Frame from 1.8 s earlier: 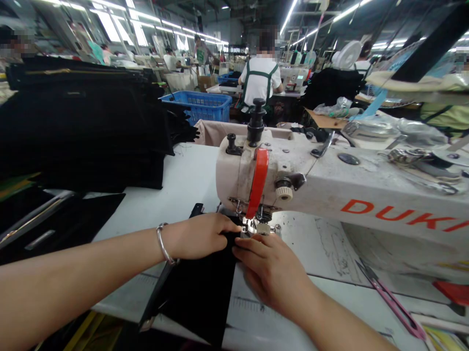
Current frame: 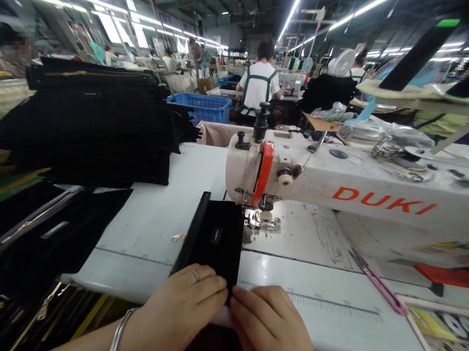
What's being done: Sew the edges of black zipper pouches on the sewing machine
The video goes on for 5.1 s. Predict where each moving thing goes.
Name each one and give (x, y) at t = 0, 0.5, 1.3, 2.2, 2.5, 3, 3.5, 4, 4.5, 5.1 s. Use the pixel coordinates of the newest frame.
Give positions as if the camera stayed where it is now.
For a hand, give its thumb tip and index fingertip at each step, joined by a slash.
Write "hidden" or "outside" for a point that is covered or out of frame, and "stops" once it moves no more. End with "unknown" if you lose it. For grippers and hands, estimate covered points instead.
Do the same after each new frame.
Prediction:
black zipper pouch: (213, 244) (219, 221) (219, 188) (220, 184) (218, 185) (202, 239) (203, 222) (207, 202) (210, 197) (206, 203)
left hand: (217, 300)/(231, 301) (226, 261)/(237, 263) (237, 219)/(242, 222) (236, 213)/(242, 215) (234, 212)/(241, 215) (236, 282)/(243, 252) (232, 254)/(245, 244) (233, 236)/(244, 226) (232, 226)/(237, 225) (236, 226)/(240, 229)
right hand: (241, 310)/(231, 303) (246, 278)/(236, 269) (252, 242)/(242, 229) (250, 240)/(241, 234) (250, 240)/(240, 233) (253, 243)/(242, 236) (255, 244)/(242, 239) (256, 239)/(244, 228) (260, 227)/(267, 238) (251, 236)/(246, 238)

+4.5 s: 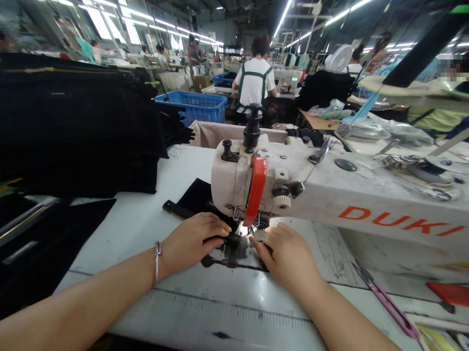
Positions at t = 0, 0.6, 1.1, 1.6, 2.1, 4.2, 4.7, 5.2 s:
black zipper pouch: (33, 246) (33, 246) (33, 246) (33, 246) (33, 246) (33, 246) (48, 250) outside
left hand: (225, 239)/(230, 238) (230, 239)/(235, 243) (233, 232)/(237, 233) (232, 229)/(236, 230) (232, 228)/(237, 230) unknown
right hand: (256, 240)/(263, 251) (246, 250)/(241, 252) (249, 242)/(244, 245) (249, 239)/(244, 242) (249, 238)/(245, 241) unknown

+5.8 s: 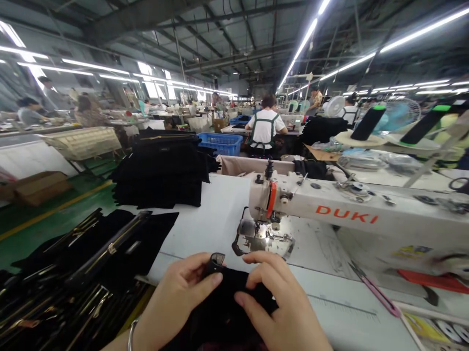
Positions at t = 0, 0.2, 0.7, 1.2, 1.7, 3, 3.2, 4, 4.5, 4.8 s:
black zipper pouch: (231, 310) (228, 314) (232, 316) (234, 317) (208, 274) (226, 231) stops
left hand: (222, 276)/(222, 269) (225, 282)/(227, 268) (228, 285)/(224, 289) (228, 280)/(232, 282) (237, 242)/(238, 244) (249, 237)/(259, 232) (249, 237)/(260, 232) (248, 241)/(259, 236) (252, 254)/(261, 240) (246, 252)/(257, 249)
right hand: (246, 294)/(249, 293) (249, 300)/(243, 300) (256, 292)/(248, 298) (257, 290)/(264, 300) (242, 275)/(237, 277) (259, 254)/(249, 251) (259, 255)/(250, 252) (259, 257)/(252, 251) (267, 261)/(256, 252) (278, 245)/(273, 239)

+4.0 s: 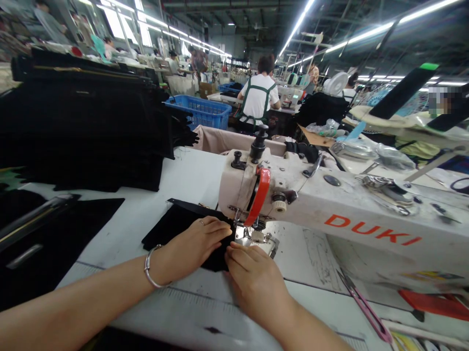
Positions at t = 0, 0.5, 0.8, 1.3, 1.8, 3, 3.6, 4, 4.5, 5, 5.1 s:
black zipper pouch: (187, 232) (187, 231) (190, 232) (191, 231) (195, 223) (198, 201) (199, 197) (198, 197) (181, 271) (190, 289) (193, 283)
left hand: (219, 243)/(234, 235) (222, 261)/(235, 243) (213, 259)/(228, 254) (218, 258)/(234, 254) (221, 255)/(235, 256) (229, 232)/(234, 234) (229, 225)/(234, 226) (225, 222)/(232, 224) (216, 242)/(238, 243) (217, 247)/(232, 251) (221, 271)/(234, 256)
right hand: (230, 268)/(221, 258) (239, 274)/(226, 261) (258, 248)/(251, 241) (231, 279)/(229, 283) (232, 278)/(225, 276) (239, 263)/(231, 248) (239, 260)/(230, 248) (238, 260)/(229, 248) (241, 262)/(230, 251) (241, 270)/(227, 258) (240, 282)/(226, 273)

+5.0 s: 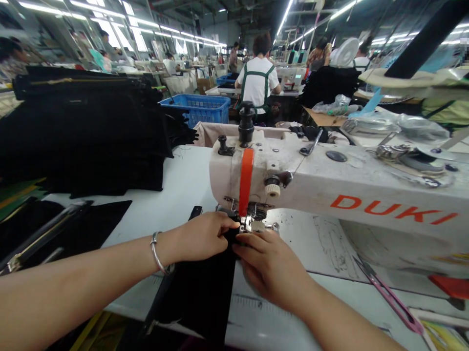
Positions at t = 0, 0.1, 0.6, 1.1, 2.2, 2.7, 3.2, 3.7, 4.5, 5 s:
black zipper pouch: (198, 283) (200, 277) (201, 274) (202, 271) (200, 270) (203, 263) (210, 237) (215, 212) (215, 188) (189, 240)
left hand: (222, 240)/(238, 244) (227, 264)/(239, 249) (200, 335)/(219, 328) (205, 339)/(221, 331) (194, 327)/(219, 335) outside/(218, 340) (216, 293)/(229, 294) (226, 251)/(235, 252) (234, 216)/(241, 219) (231, 235)/(239, 228)
right hand: (248, 263)/(232, 251) (248, 274)/(233, 266) outside/(219, 346) outside outside/(221, 347) (231, 337)/(221, 338) (235, 306)/(228, 295) (242, 272)/(234, 258) (246, 247)/(240, 232) (247, 246)/(240, 232)

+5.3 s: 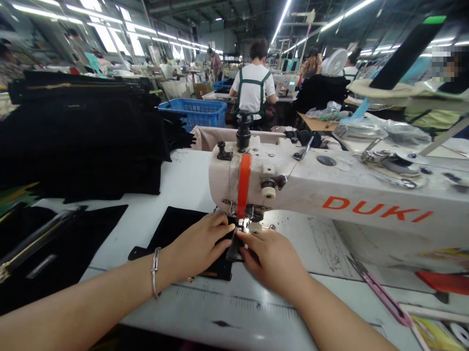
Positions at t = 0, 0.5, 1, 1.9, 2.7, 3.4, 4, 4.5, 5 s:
black zipper pouch: (187, 240) (191, 251) (193, 254) (194, 232) (198, 205) (199, 212) (197, 212) (198, 206) (197, 206)
left hand: (230, 241)/(238, 231) (218, 286)/(233, 264) (225, 283)/(235, 263) (227, 265)/(235, 251) (223, 236)/(230, 232) (228, 238)/(235, 241) (230, 236)/(235, 241) (231, 226)/(235, 229) (231, 225)/(235, 228)
right hand: (246, 250)/(238, 237) (247, 265)/(232, 267) (248, 271)/(232, 266) (252, 254)/(237, 240) (259, 231)/(262, 238) (250, 243)/(248, 246) (246, 243)/(241, 248) (247, 239)/(240, 235) (247, 239)/(238, 235)

